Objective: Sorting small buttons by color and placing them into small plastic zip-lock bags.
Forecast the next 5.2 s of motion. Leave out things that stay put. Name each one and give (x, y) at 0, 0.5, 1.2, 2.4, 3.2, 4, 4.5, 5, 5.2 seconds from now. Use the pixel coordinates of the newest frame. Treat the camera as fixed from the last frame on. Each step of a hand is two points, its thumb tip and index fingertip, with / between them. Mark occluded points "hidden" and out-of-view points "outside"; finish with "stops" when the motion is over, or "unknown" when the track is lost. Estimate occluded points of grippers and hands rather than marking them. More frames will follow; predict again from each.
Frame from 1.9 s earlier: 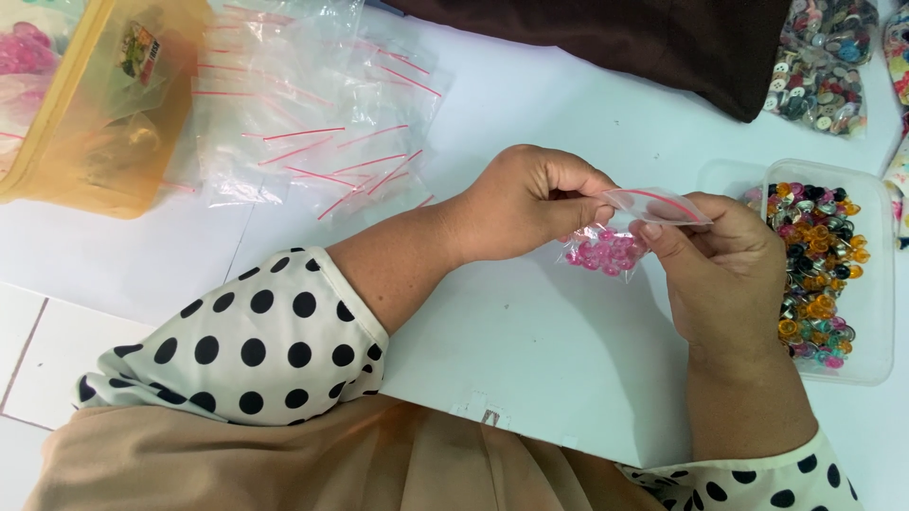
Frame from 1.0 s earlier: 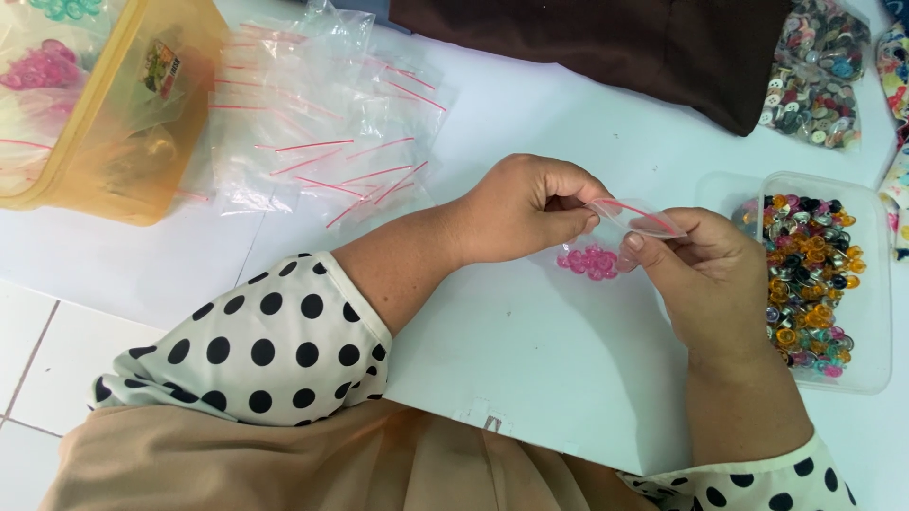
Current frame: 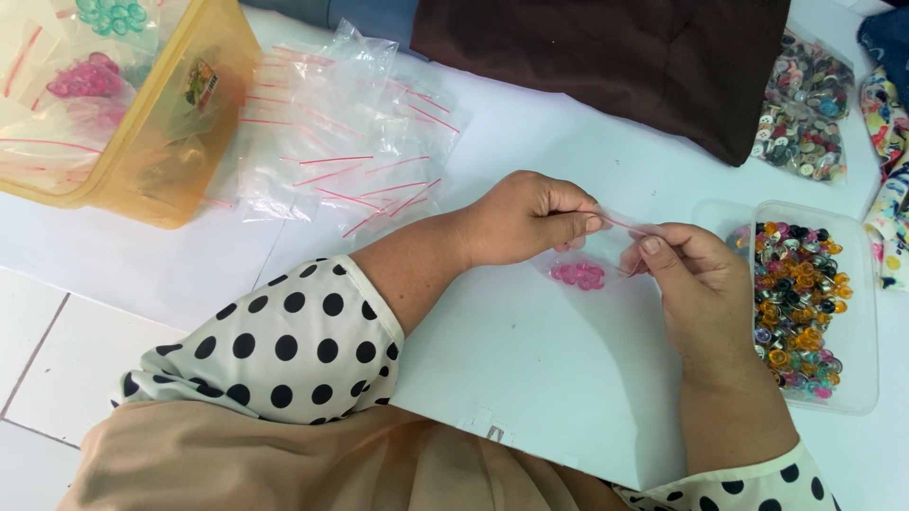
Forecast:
zip-lock bag of pink buttons: (594, 255) (593, 253) (617, 248) (561, 316) (559, 309) (561, 324) (565, 306) (565, 318) (573, 304)
left hand: (595, 222)/(597, 239) (601, 223)/(602, 239) (595, 238)/(613, 239) (509, 360)/(525, 330) (504, 351)/(517, 333) (518, 317)/(506, 325) (516, 339)/(509, 339) (516, 336)/(500, 337) (522, 363)/(525, 340)
right hand: (646, 241)/(636, 232) (648, 240)/(640, 232) (642, 258)/(646, 254) (572, 354)/(566, 326) (579, 364)/(569, 329) (580, 387)/(572, 332) (551, 398)/(536, 332) (561, 377)/(573, 339) (562, 359)/(572, 344)

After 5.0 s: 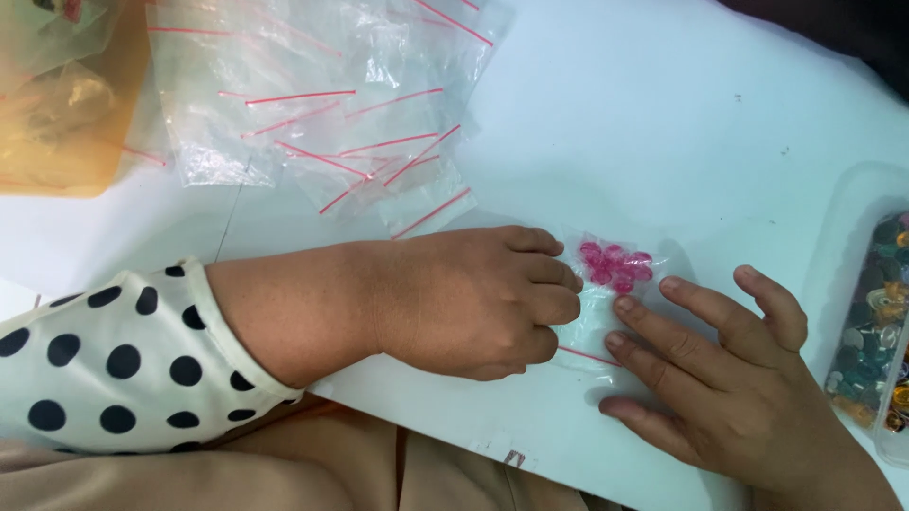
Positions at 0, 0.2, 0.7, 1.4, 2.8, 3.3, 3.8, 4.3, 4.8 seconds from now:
zip-lock bag of pink buttons: (608, 295) (621, 276) (553, 379) outside outside outside outside outside hidden
empty zip-lock bag: (426, 204) (426, 204) (426, 204) (426, 204) hidden (783, 319) (757, 230) hidden hidden
left hand: (542, 343)/(521, 339) (547, 362)/(553, 340) (482, 477)/(460, 505) unknown
right hand: (597, 394)/(621, 347) (602, 373)/(617, 355) (570, 484)/(572, 480) unknown

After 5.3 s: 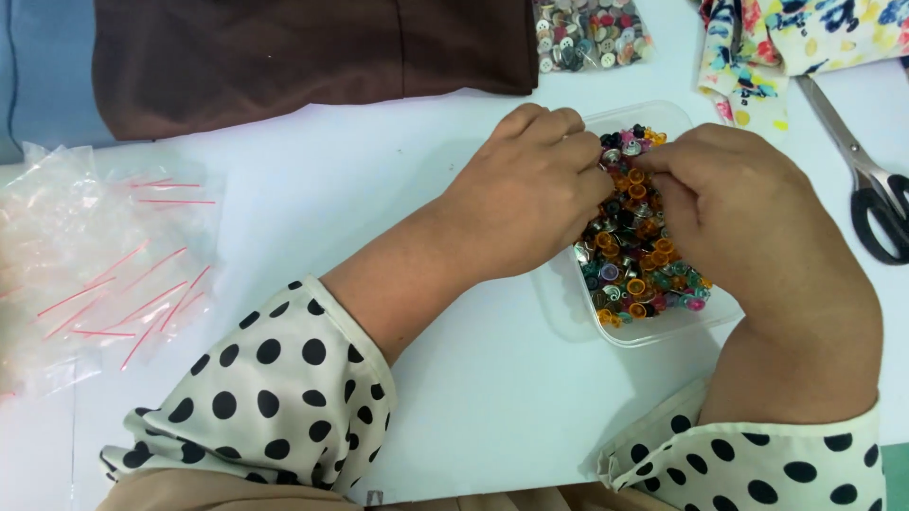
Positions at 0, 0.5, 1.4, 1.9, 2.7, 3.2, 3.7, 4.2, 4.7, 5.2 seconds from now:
pink button: hidden hidden hidden hidden (599, 184) (412, 281) (401, 312) hidden hidden hidden
pink button: hidden hidden hidden hidden hidden (498, 262) (415, 319) (430, 320) stops
left hand: (585, 191)/(577, 204) (580, 200)/(560, 209) (586, 181)/(574, 189) (606, 190)/(606, 175) (587, 176)/(594, 177) (399, 275)/(406, 283) (397, 313)/(384, 314) (460, 280)/(452, 267) (576, 147)/(594, 148) (570, 148)/(587, 144)
right hand: (672, 178)/(639, 164) (630, 200)/(638, 212) (628, 194)/(614, 186) (631, 184)/(626, 181) (607, 213)/(606, 217) (495, 268)/(494, 255) (412, 318)/(414, 311) (637, 171)/(631, 153) (622, 176)/(635, 168) (629, 171)/(637, 170)

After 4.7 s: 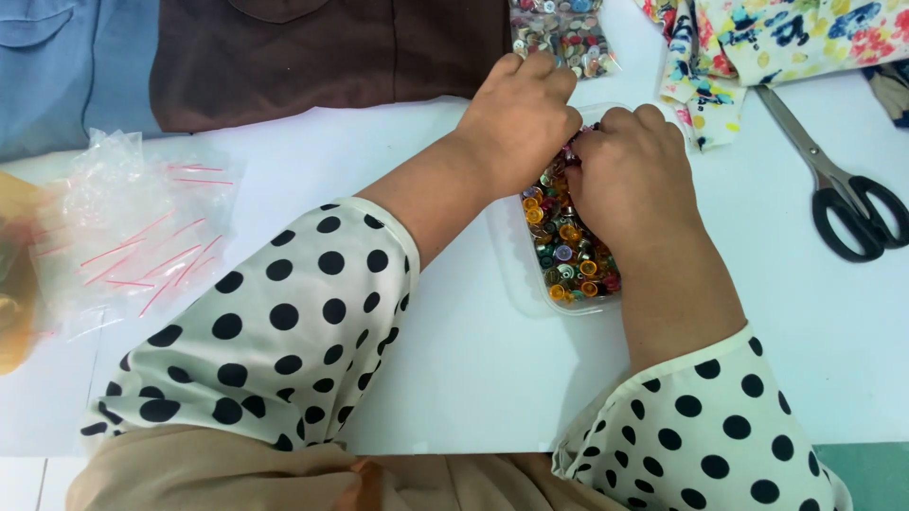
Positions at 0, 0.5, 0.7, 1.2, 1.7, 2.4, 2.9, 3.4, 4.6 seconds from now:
pink button: hidden hidden hidden hidden hidden (581, 146) (489, 210) (400, 272) (404, 270)
pink button: hidden hidden hidden hidden hidden (533, 160) (368, 272) hidden (363, 282)
left hand: (536, 139)/(553, 141) (534, 142)/(549, 138) (532, 139)/(554, 136) (533, 160)/(555, 145) (545, 159)/(558, 145) (504, 143)/(514, 147) (337, 260)/(337, 269) (341, 269)/(353, 272) (348, 261)/(356, 263)
right hand: (577, 164)/(589, 158) (583, 160)/(590, 160) (585, 165)/(587, 156) (622, 135)/(599, 126) (588, 168)/(574, 149) (582, 152)/(573, 137) (379, 286)/(364, 287) (391, 272)/(378, 260) (590, 266)/(596, 220)

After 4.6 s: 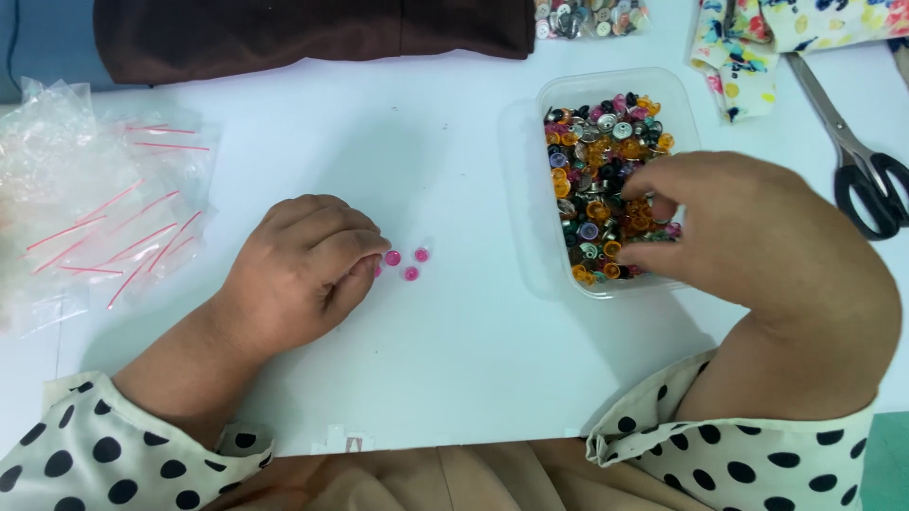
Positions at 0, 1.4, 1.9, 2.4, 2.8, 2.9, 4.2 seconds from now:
pink button: hidden hidden (603, 228) (353, 205) (358, 216) (356, 212) (360, 247)
pink button: hidden hidden (647, 229) (622, 215) (615, 208) (613, 206) (429, 280)
left hand: (368, 246)/(378, 249) (624, 256)/(614, 255) (594, 226)/(595, 225) (351, 209)/(352, 204) (356, 215)/(353, 216) (352, 215)/(354, 209) (360, 216)/(368, 211)
right hand: (630, 247)/(633, 197) (691, 170)/(674, 130) (650, 180)/(653, 143) (637, 222)/(629, 220) (640, 211)/(642, 208) (624, 205)/(626, 191) (685, 162)/(677, 145)

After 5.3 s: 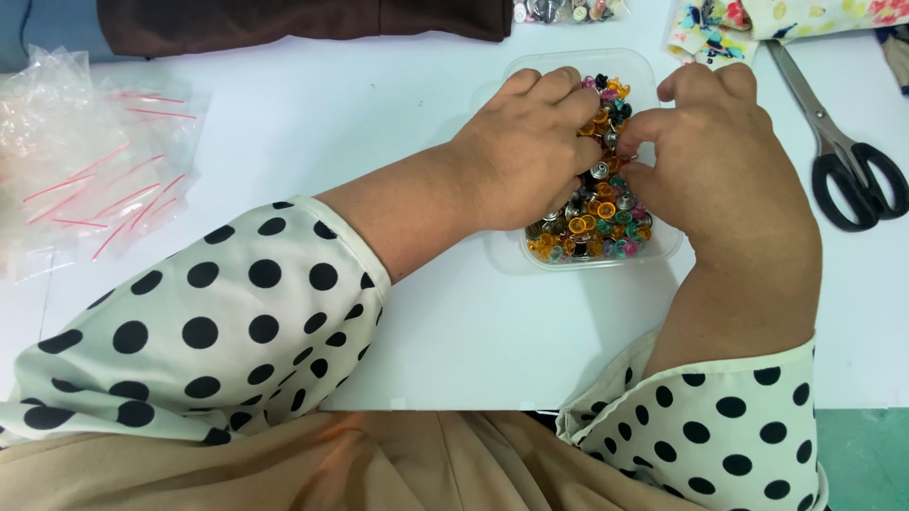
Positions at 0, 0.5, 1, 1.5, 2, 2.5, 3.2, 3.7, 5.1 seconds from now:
pink button: hidden hidden hidden hidden hidden (514, 145) (324, 232) (324, 242) hidden
pink button: hidden hidden (632, 124) (634, 124) (652, 92) (623, 81) (453, 189) (360, 249) hidden
left hand: (574, 179)/(586, 160) (570, 183)/(573, 159) (590, 121)/(599, 129) (594, 130)/(598, 116) (571, 128)/(586, 134) (508, 152)/(508, 141) (332, 247)/(325, 227) (338, 273)/(345, 199) (550, 171)/(562, 169)
right hand: (625, 169)/(625, 151) (626, 169)/(617, 149) (633, 135)/(632, 122) (635, 132)/(638, 119) (655, 103)/(653, 84) (609, 87)/(622, 79) (365, 262)/(359, 244) (374, 266)/(358, 206) (607, 169)/(645, 115)

